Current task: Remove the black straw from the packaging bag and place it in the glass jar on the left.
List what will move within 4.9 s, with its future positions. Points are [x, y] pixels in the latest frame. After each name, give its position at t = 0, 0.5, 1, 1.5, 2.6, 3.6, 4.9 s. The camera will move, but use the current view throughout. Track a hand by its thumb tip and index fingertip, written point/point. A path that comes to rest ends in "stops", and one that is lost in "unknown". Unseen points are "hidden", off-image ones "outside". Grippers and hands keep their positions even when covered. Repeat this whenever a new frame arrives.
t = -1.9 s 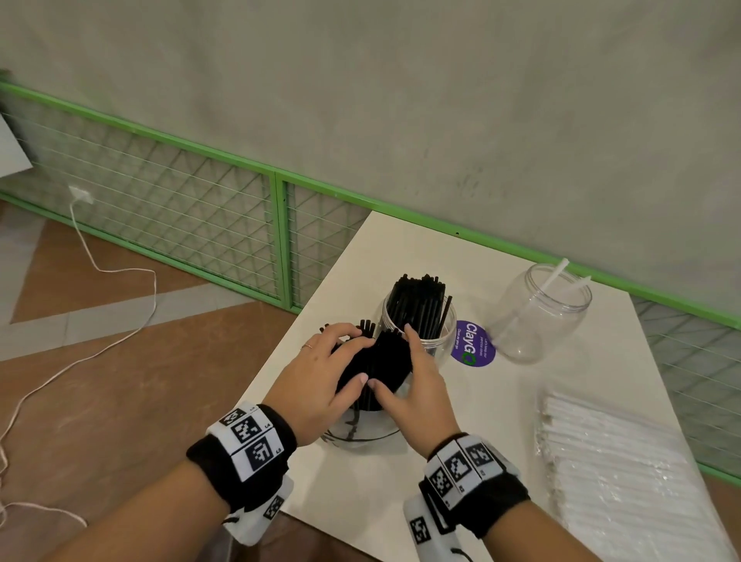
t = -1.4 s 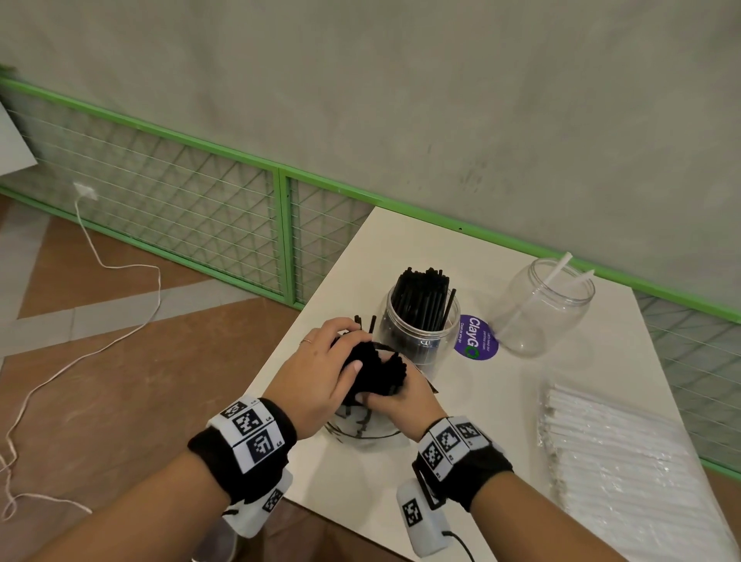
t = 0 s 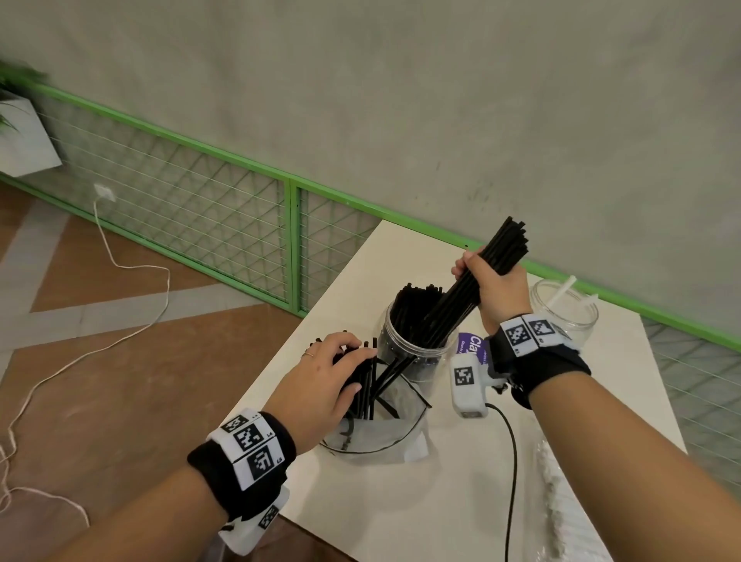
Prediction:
bunch of black straws: [472, 285] [433, 318] hidden hidden hidden hidden hidden
clear black-rimmed packaging bag: [377, 425] [377, 425] [377, 425] [377, 425] [377, 425] [377, 425] [330, 430]
left hand: [356, 386]/[374, 352] [355, 383]/[373, 350] [356, 385]/[374, 352] [354, 384]/[372, 350] [352, 386]/[370, 352] [348, 382]/[360, 345] [319, 432]/[293, 356]
right hand: [464, 257]/[468, 260] [446, 266]/[451, 254] [400, 304]/[399, 298] [437, 312]/[437, 291] [396, 314]/[424, 269] [386, 403]/[393, 392] [376, 445]/[370, 379]

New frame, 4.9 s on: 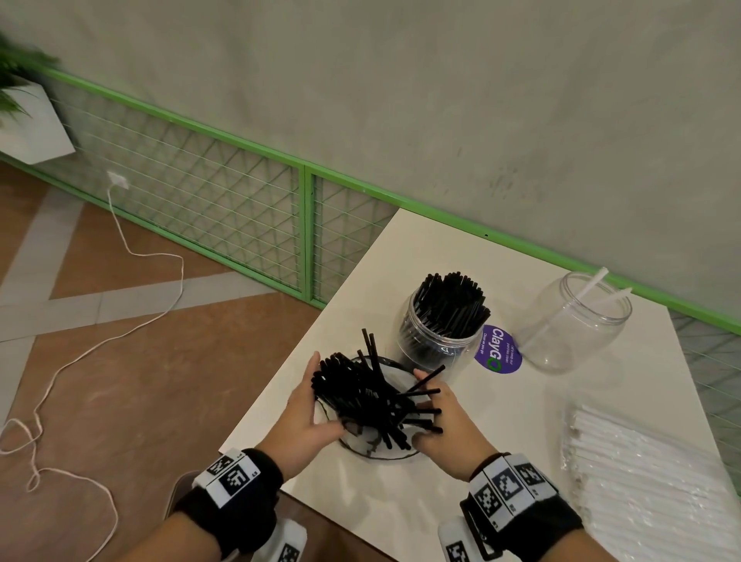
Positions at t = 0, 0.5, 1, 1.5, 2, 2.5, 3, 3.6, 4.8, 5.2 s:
bunch of black straws: hidden hidden [401, 373] [434, 372] [555, 262] [476, 257] [492, 283] hidden hidden hidden
clear black-rimmed packaging bag: [380, 433] [387, 413] stops
left hand: [350, 428]/[320, 349] [380, 425]/[355, 337] [377, 374]/[369, 356] [368, 358]/[359, 350] stops
right hand: [406, 440]/[398, 373] [358, 411]/[363, 365] [376, 384]/[376, 361] [413, 356]/[410, 357] [536, 232]/[537, 231] [456, 234]/[458, 234] [466, 275]/[469, 273] [430, 308]/[437, 283] [410, 304]/[415, 283] [419, 291]/[420, 259]

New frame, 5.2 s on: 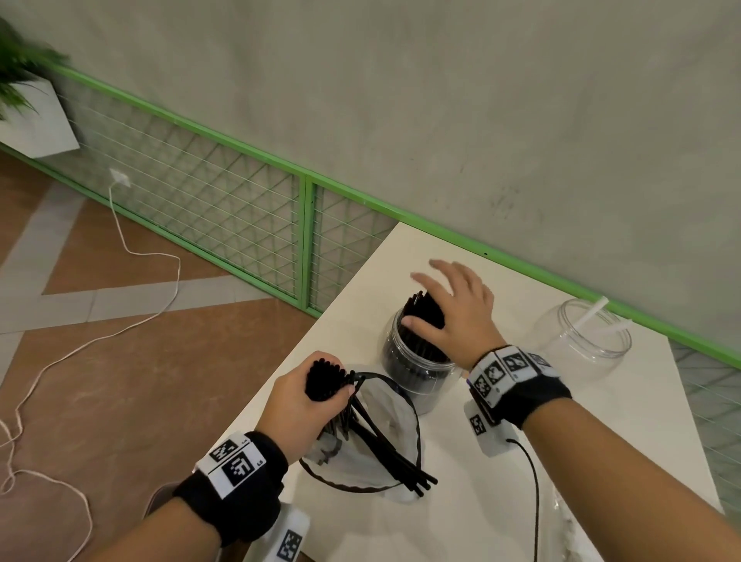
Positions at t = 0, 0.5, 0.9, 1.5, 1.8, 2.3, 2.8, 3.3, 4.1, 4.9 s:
left hand: [352, 387]/[343, 377] [348, 390]/[340, 383] [344, 393]/[336, 385] [330, 375]/[320, 368] [320, 371]/[309, 360] [293, 379]/[286, 371] [299, 384]/[289, 376] [336, 393]/[324, 372] [353, 416]/[331, 359] [379, 415]/[337, 381]
right hand: [409, 316]/[413, 281] [382, 493]/[395, 428] [377, 417]/[375, 428] [364, 399]/[365, 394] [352, 407]/[351, 393] [339, 432]/[336, 398] [345, 424]/[337, 416] [361, 427]/[360, 409] [405, 433]/[409, 419] [401, 433]/[402, 416]

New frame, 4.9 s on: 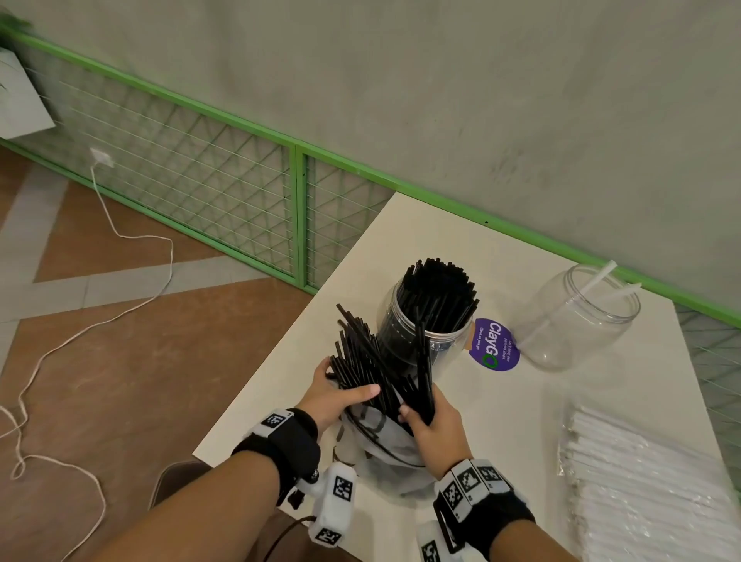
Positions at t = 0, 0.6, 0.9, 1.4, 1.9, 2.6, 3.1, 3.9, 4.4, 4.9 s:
bunch of black straws: hidden [462, 353] [441, 380] [421, 396] [396, 380] [420, 381] [419, 383] [410, 370] [427, 367] [420, 376]
left hand: [382, 391]/[337, 357] [361, 371]/[347, 345] [365, 371]/[353, 344] [366, 375]/[354, 347] [369, 374]/[355, 349] [368, 375]/[353, 349] [368, 376]/[355, 350] [368, 373]/[357, 344] [358, 369]/[345, 344] [357, 367]/[343, 345]
right hand: [404, 407]/[405, 390] [415, 375]/[419, 377] [405, 389]/[409, 386] [389, 409]/[397, 390] [372, 409]/[376, 394] [402, 374]/[416, 364] [400, 390]/[419, 379] [385, 378]/[395, 357] [413, 341]/[421, 335] [404, 358]/[410, 347]

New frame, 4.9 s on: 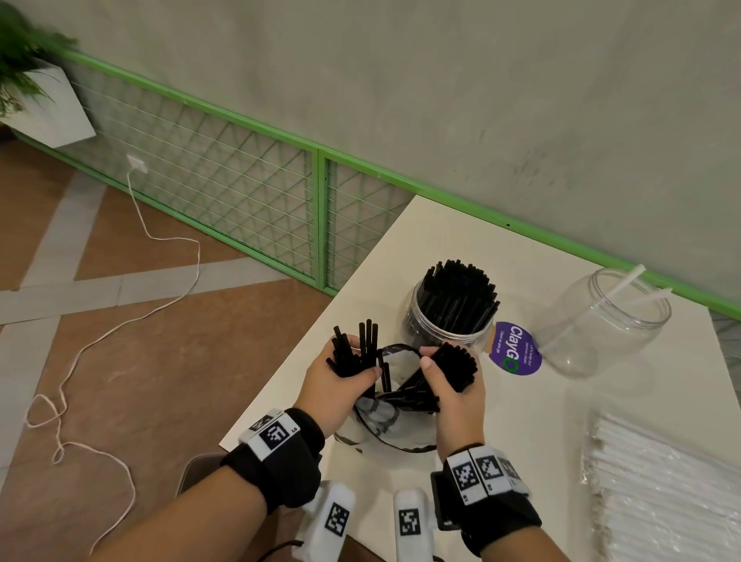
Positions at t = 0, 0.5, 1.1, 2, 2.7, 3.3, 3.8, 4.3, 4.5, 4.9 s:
bunch of black straws: [440, 375] [427, 376] [414, 362] [474, 359] [528, 261] [484, 278] hidden hidden hidden hidden
bunch of black straws: [352, 353] [352, 349] [369, 361] [360, 353] [360, 351] [361, 351] [363, 353] [361, 354] [357, 355] [374, 370]
left hand: [378, 366]/[363, 344] [377, 364]/[361, 342] [399, 365]/[395, 347] [380, 346]/[374, 346] [380, 344]/[375, 344] [381, 343]/[376, 342] [383, 345]/[378, 344] [383, 347]/[376, 345] [379, 346]/[373, 344] [397, 354]/[393, 351]
right hand: [424, 358]/[430, 347] [377, 429]/[437, 341] [389, 373]/[400, 345] [469, 318]/[479, 313] [532, 215]/[540, 214] [460, 262]/[497, 230] [445, 291]/[449, 287] [442, 316]/[447, 277] [466, 335]/[459, 300] [364, 423]/[381, 374]

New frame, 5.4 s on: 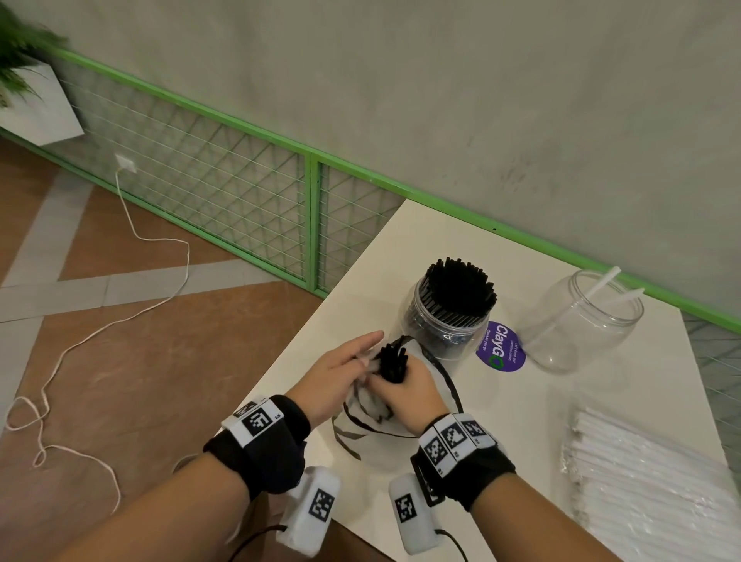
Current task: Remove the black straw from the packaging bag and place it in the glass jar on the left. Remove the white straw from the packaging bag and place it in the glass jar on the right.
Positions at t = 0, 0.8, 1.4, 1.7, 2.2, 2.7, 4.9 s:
bunch of black straws: [391, 364] [441, 420] [524, 333] [535, 280] [505, 246] [476, 292] hidden
clear black-rimmed packaging bag: [380, 415] [377, 424] [410, 412] stops
left hand: [365, 363]/[386, 333] [343, 414]/[362, 393] [392, 407]/[395, 380] [410, 398]/[420, 343] [421, 365]/[446, 314] [423, 363]/[444, 313] unknown
right hand: [364, 375]/[366, 366] [403, 413]/[403, 417] [486, 323]/[476, 338] [496, 271]/[494, 277] [469, 250]/[468, 257] [488, 246]/[493, 234] unknown

